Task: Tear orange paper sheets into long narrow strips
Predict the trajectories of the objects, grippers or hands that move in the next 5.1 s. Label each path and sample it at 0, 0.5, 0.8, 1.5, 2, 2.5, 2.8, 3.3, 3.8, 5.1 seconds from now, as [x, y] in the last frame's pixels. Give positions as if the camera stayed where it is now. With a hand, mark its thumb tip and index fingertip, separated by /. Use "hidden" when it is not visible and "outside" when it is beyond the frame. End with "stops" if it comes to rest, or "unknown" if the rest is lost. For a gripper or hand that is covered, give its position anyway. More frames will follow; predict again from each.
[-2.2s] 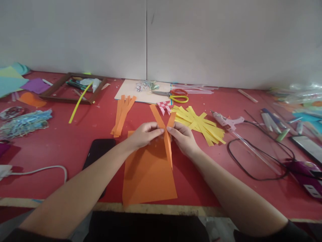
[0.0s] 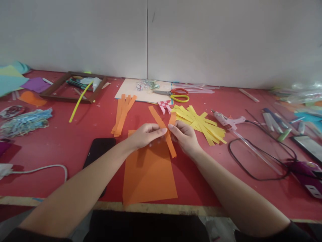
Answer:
narrow orange paper strips: [167, 131] [166, 131] [167, 131] [166, 128] [167, 128] [167, 127] [167, 126] [166, 126] [167, 122] [163, 123]

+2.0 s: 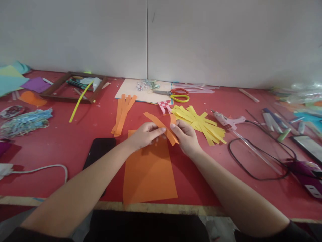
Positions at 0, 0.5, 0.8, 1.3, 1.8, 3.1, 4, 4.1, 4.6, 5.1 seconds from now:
narrow orange paper strips: [167, 128] [167, 127] [167, 126] [166, 126] [167, 122] [164, 123] [164, 124] [165, 125] [176, 122] [132, 102]
left hand: [169, 129]/[164, 135] [169, 130]/[159, 136] [166, 129]/[158, 134] [166, 126]/[162, 135] [169, 130]/[162, 137] [167, 129]/[164, 133] [168, 130]/[163, 136] [170, 133]/[161, 138] [171, 137]/[161, 140] [132, 112]/[130, 118]
right hand: [171, 124]/[173, 132] [169, 127]/[168, 131] [168, 128]/[169, 136] [170, 125]/[174, 134] [169, 127]/[173, 137] [172, 124]/[176, 136] [164, 133]/[167, 131] [167, 133]/[165, 129] [173, 122]/[170, 127] [161, 136]/[159, 131]

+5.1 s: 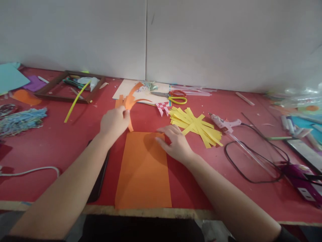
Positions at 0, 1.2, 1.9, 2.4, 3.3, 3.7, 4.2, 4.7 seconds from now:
orange paper sheet: [144, 167] [156, 164] [151, 119] [141, 102] [167, 149] [172, 156] [159, 144] [158, 148]
left hand: [130, 113]/[127, 119] [149, 131]/[149, 132] [134, 109]/[134, 108] [117, 99]/[117, 96] [150, 142]/[146, 145] [162, 173]/[161, 146] [156, 163]/[160, 138] [142, 142]/[149, 131]
right hand: [158, 138]/[156, 133] [164, 134]/[159, 120] [151, 145]/[165, 115] [153, 145]/[157, 121] [188, 143]/[180, 149] [183, 140]/[179, 148] [172, 148]/[162, 139] [163, 160]/[159, 150]

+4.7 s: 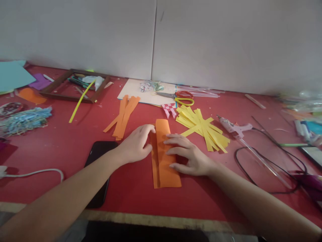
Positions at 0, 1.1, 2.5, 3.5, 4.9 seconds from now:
left hand: [148, 145]/[156, 134] [160, 151]/[154, 122] [150, 139]/[152, 126] [161, 157]/[161, 127] unknown
right hand: [171, 166]/[166, 155] [166, 178]/[156, 151] [166, 179]/[155, 149] [165, 180]/[155, 149] [168, 129]/[166, 124]

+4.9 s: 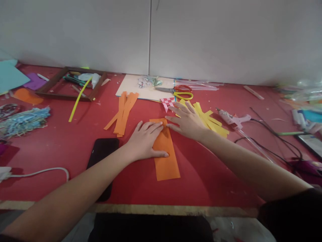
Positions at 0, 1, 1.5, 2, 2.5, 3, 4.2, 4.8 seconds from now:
orange paper sheet: [164, 149] [164, 148] [164, 148] [164, 148] [171, 155] [178, 162] [182, 172] [181, 171]
right hand: [168, 124]/[166, 119] [165, 122]/[164, 117] [173, 153]/[167, 135] [174, 154]/[172, 145] [166, 136]/[167, 134] [171, 133]/[171, 130] [171, 133]/[173, 135] [172, 133]/[174, 134]

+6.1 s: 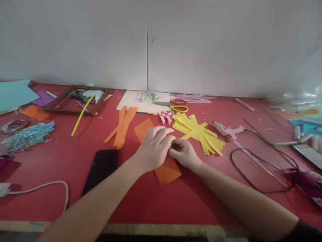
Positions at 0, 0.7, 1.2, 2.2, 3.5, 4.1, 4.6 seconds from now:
orange paper sheet: [157, 151] [161, 158] [146, 132] [160, 168] [166, 185] [173, 187] [172, 187]
left hand: [167, 144]/[173, 140] [159, 140]/[161, 144] [140, 121]/[143, 124] [166, 153]/[164, 154] [167, 150]/[160, 148] [169, 145]/[165, 148] [168, 144]/[166, 146]
right hand: [168, 150]/[168, 149] [169, 151]/[170, 151] [171, 153]/[171, 153] [176, 134]/[176, 143] [166, 142]/[165, 142] [168, 142]/[169, 145] [168, 143]/[169, 144]

